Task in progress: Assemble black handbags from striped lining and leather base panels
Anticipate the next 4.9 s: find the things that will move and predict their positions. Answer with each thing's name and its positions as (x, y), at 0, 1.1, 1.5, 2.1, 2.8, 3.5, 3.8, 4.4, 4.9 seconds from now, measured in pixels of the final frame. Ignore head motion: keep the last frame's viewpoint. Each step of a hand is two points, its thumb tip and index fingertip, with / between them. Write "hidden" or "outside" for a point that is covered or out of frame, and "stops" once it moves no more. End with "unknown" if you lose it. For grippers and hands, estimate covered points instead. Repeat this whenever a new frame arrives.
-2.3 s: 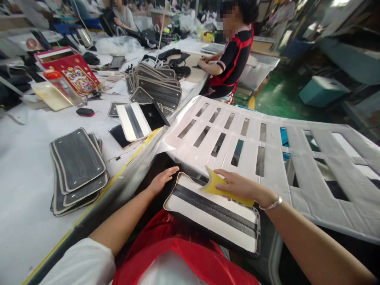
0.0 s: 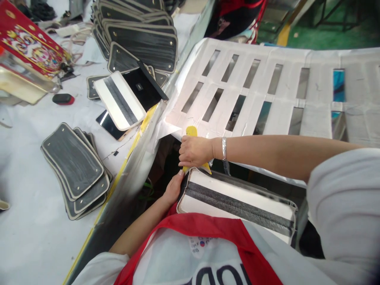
yellow plastic scraper tool: (194, 153) (195, 154) (202, 156) (202, 157) (204, 158) (220, 171) (222, 171) (228, 176) (245, 208)
black handbag with white striped bottom: (236, 207) (235, 204) (234, 202) (234, 202) (230, 199) (231, 204) (227, 206) (231, 207) (226, 210)
left hand: (181, 169)/(188, 178) (183, 170)/(192, 176) (181, 166)/(191, 171) (183, 169)/(191, 164) (188, 171)/(192, 163) (188, 178)/(190, 164) (187, 172)/(194, 166) (197, 170)/(200, 166) (175, 182)/(182, 175)
right hand: (179, 166)/(187, 161) (180, 166)/(188, 162) (183, 160)/(191, 161) (182, 163)/(191, 162) (185, 165)/(195, 163) (199, 165)/(209, 169) (202, 163)/(213, 169) (207, 168)/(214, 169) (235, 192)/(237, 196)

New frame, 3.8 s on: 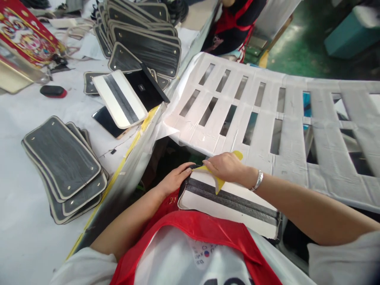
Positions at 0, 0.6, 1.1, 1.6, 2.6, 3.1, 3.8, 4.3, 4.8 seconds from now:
yellow plastic scraper tool: (223, 170) (227, 175) (244, 203) (209, 210) (212, 208) (193, 274) (213, 230) (213, 218) (219, 265)
black handbag with white striped bottom: (229, 202) (231, 203) (228, 206) (230, 215) (234, 215) (231, 221) (231, 221) (232, 215) (236, 221)
left hand: (192, 170)/(196, 165) (200, 169)/(202, 166) (180, 180)/(184, 174) (179, 204)/(172, 214) (189, 193)/(180, 193) (185, 193)/(177, 200) (181, 201)/(174, 209) (183, 200)/(175, 207) (189, 200)/(175, 209)
right hand: (204, 163)/(213, 169) (209, 167)/(214, 169) (237, 188)/(236, 192) (198, 207)/(202, 201) (198, 203)/(206, 194) (187, 242)/(187, 255) (194, 218)/(198, 219) (196, 209)/(202, 209) (207, 240)/(206, 246)

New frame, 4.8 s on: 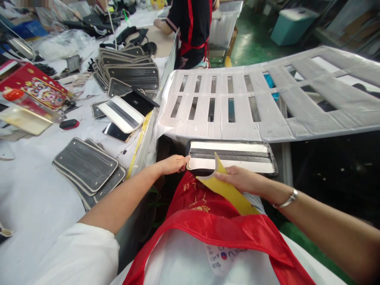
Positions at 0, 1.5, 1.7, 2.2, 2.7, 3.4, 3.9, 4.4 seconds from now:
yellow plastic scraper tool: (227, 189) (184, 183) (183, 183) (185, 184) (190, 181) (191, 177) (195, 178) (210, 180)
black handbag with white striped bottom: (230, 158) (229, 154) (230, 154) (232, 154) (231, 150) (233, 150) (240, 152) (230, 158)
left hand: (192, 157)/(184, 170) (184, 149)/(189, 145) (188, 149)/(190, 144) (192, 150)/(191, 143) (190, 150)/(189, 144) (195, 150)/(187, 141) (209, 150)/(210, 138) (169, 141)/(173, 138)
right hand: (212, 174)/(215, 184) (186, 173)/(183, 181) (186, 173)/(182, 179) (189, 173)/(185, 179) (190, 172)/(188, 182) (192, 168)/(189, 177) (196, 172)/(193, 173) (211, 176)/(208, 180)

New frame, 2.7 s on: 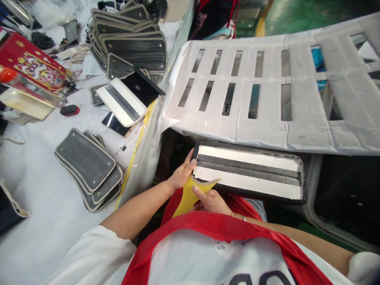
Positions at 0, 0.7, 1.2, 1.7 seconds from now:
yellow plastic scraper tool: (191, 196) (192, 193) (197, 193) (213, 202)
black handbag with white striped bottom: (248, 171) (250, 170) (260, 174) (244, 181)
left hand: (195, 159)/(195, 148) (201, 159)/(193, 144) (218, 161)/(222, 146) (170, 146)/(176, 139)
right hand: (191, 186)/(188, 195) (194, 184)/(190, 191) (199, 187)/(196, 185) (216, 199)/(212, 200)

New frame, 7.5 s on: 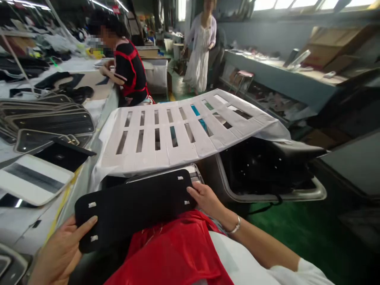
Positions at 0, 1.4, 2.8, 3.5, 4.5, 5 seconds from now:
black leather base panel with metal feet: (137, 207) (166, 185) (165, 184) (161, 183) (173, 153) (158, 183)
left hand: (99, 215)/(97, 202) (143, 191)/(135, 186) (126, 195)/(121, 207) (118, 192)/(117, 203) (176, 171)/(176, 183) (119, 188)/(118, 200)
right hand: (186, 189)/(192, 196) (201, 175)/(206, 181) (195, 175)/(205, 179) (191, 174)/(204, 180) unknown

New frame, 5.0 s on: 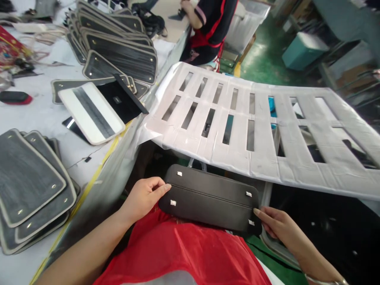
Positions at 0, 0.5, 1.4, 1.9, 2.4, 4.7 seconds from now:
black leather base panel with metal feet: (211, 199) (232, 211) (211, 197) (210, 197) (209, 199) (215, 198)
left hand: (170, 185)/(164, 195) (226, 203)/(213, 215) (167, 184)/(162, 193) (167, 186)/(161, 195) (166, 185)/(162, 194) (172, 183)/(163, 195)

